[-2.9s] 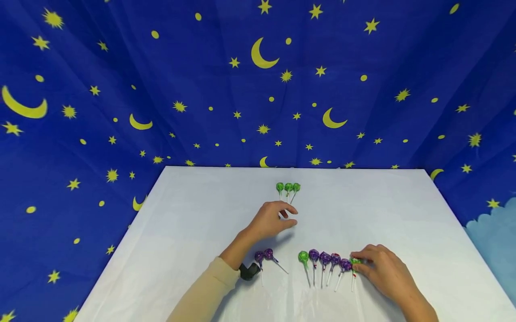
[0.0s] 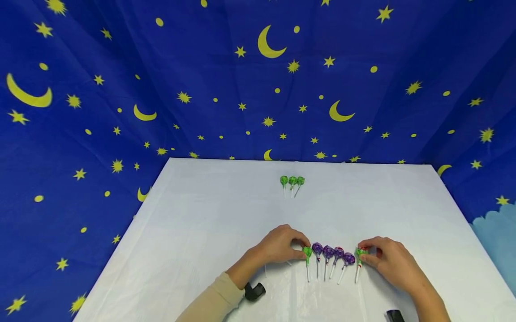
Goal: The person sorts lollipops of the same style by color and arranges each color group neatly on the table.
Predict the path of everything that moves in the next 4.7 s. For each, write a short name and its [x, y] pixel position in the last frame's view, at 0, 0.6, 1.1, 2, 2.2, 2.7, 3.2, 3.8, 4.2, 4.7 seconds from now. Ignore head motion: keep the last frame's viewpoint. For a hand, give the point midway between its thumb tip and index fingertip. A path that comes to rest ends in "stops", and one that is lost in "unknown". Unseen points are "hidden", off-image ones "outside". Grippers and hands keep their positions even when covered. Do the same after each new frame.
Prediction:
green lollipop: [359, 255] [351, 240] [339, 227] [326, 208] [324, 205] [319, 197] [314, 191] [309, 185] stops
right hand: [357, 253] [347, 236] [337, 224] [324, 206] [323, 202] [318, 194] [312, 188] [308, 184] stops

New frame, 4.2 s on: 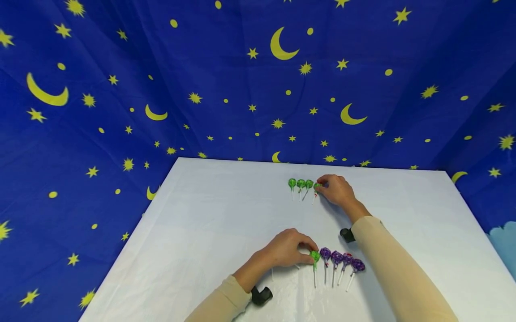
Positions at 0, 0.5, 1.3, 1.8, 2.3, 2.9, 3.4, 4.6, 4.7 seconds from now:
right hand: [315, 185] [318, 185] [324, 191] [332, 206] [345, 221] [349, 240] [353, 256] [355, 268] [355, 268]

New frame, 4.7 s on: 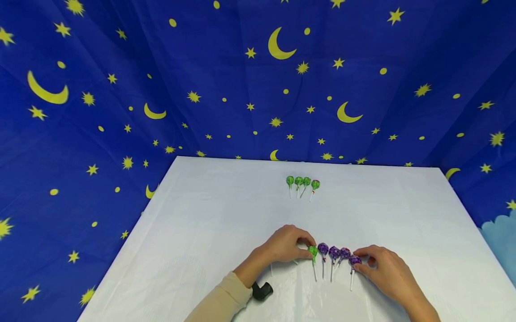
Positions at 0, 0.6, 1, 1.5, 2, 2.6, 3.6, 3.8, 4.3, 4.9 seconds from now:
green lollipop: [313, 253] [305, 236] [293, 215] [287, 201] [284, 196] [283, 188] [284, 181] stops
left hand: [313, 253] [304, 235] [292, 213] [286, 199] [282, 194] [281, 187] [281, 178] [280, 177] [274, 180] [284, 208]

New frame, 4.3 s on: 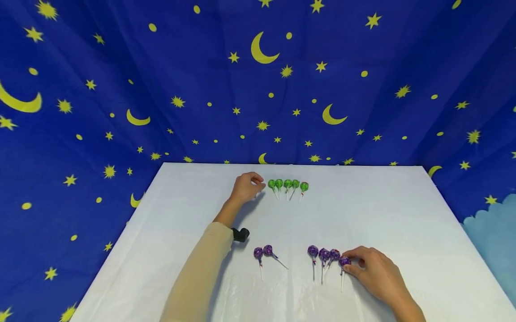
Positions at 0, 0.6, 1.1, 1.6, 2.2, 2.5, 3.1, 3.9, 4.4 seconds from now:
purple lollipop: [344, 262] [344, 262] [343, 263] [344, 262] [344, 263] [342, 257] [321, 237] [302, 220] [293, 213]
left hand: [262, 183] [272, 212] [266, 233] [260, 250] [259, 255] stops
right hand: [341, 263] [342, 263] [341, 264] [341, 263] [341, 264] [341, 256] [319, 235] [300, 220] [293, 212]

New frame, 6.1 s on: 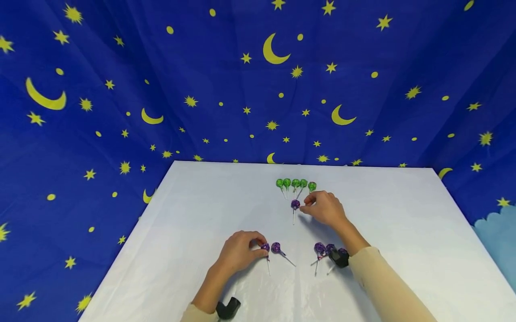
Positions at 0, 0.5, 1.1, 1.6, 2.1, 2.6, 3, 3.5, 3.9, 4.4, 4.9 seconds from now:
purple lollipop: [265, 249] [265, 248] [264, 248] [265, 249] [264, 248] [263, 249] [262, 239] [271, 222] [278, 215] [281, 207] [285, 206]
left hand: [265, 249] [265, 249] [265, 249] [264, 250] [263, 249] [262, 249] [261, 240] [270, 222] [277, 216] [281, 207] [284, 205]
right hand: [301, 206] [310, 216] [322, 231] [338, 242] [342, 252] stops

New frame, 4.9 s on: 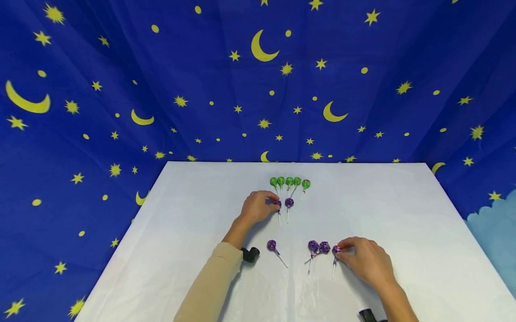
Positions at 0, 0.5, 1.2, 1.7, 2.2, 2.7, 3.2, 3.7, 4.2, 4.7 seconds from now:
purple lollipop: [335, 250] [336, 251] [335, 250] [335, 250] [336, 251] [335, 251] [336, 250] [334, 237] [318, 219] [306, 211]
left hand: [277, 204] [280, 202] [280, 208] [275, 220] [274, 238] [272, 247] stops
right hand: [335, 252] [335, 252] [335, 252] [336, 252] [336, 252] [336, 251] [335, 251] [332, 236] [318, 219] [305, 210]

